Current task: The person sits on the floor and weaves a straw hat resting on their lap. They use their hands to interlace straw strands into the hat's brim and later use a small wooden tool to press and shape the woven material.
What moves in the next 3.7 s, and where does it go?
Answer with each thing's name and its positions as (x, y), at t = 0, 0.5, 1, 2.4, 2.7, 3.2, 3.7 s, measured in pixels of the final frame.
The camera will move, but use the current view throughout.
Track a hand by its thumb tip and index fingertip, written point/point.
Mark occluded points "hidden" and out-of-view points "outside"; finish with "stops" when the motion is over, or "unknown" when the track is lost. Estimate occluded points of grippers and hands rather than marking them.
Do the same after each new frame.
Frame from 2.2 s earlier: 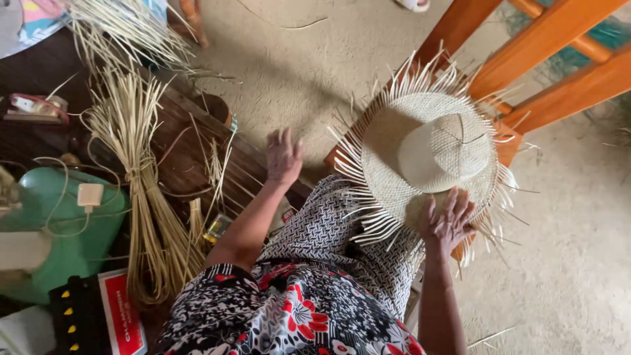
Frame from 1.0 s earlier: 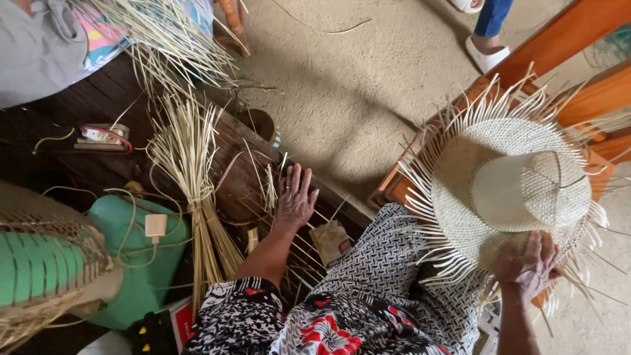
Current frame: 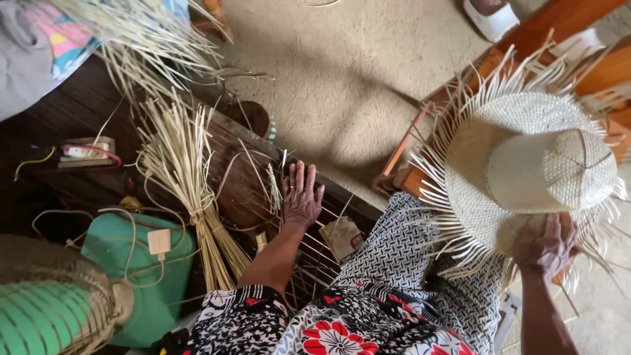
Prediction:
small bottle with yellow label: (287, 261) (287, 261) (287, 261) (287, 261) (297, 255) (323, 238) hidden
left hand: (323, 188)/(312, 166) (321, 189)/(310, 168) (322, 189)/(311, 167) (312, 212)/(304, 193) (302, 228)/(295, 211) (331, 228)/(319, 220) (541, 276)/(537, 269)
right hand: (534, 222)/(548, 216) (530, 224)/(546, 218) (533, 222)/(551, 217) (535, 230)/(550, 221) (497, 205)/(509, 201) (528, 214)/(537, 208) (587, 322)/(591, 294)

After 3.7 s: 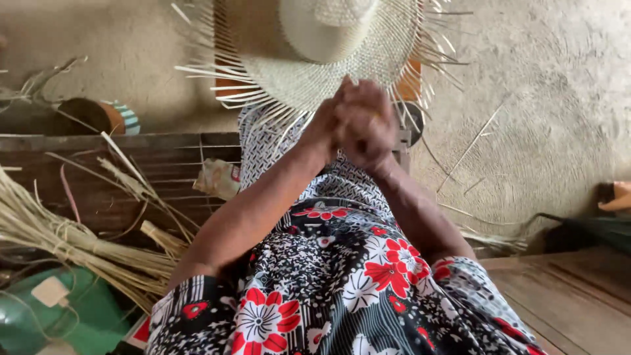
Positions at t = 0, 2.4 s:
left hand: (364, 109)/(361, 104) (370, 96)/(378, 79)
right hand: (346, 138)/(343, 107) outside

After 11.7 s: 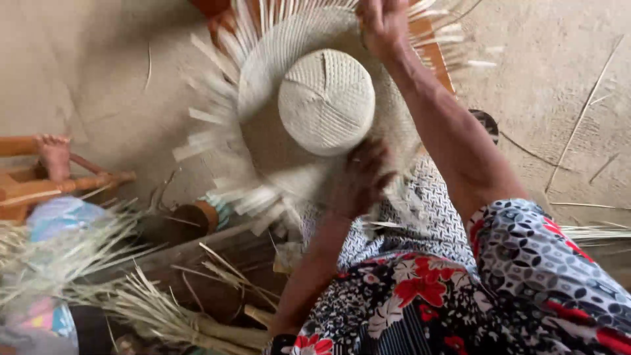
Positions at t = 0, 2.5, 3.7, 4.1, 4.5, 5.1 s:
woven straw hat: (325, 105) (327, 92) (329, 93) (330, 87) (318, 81) (327, 79)
left hand: (383, 164)/(382, 147) (398, 160)/(395, 129) (403, 158)/(398, 127) (399, 157)/(398, 127) (357, 156)/(351, 137) (404, 148)/(399, 120)
right hand: outside/(368, 13) outside unknown

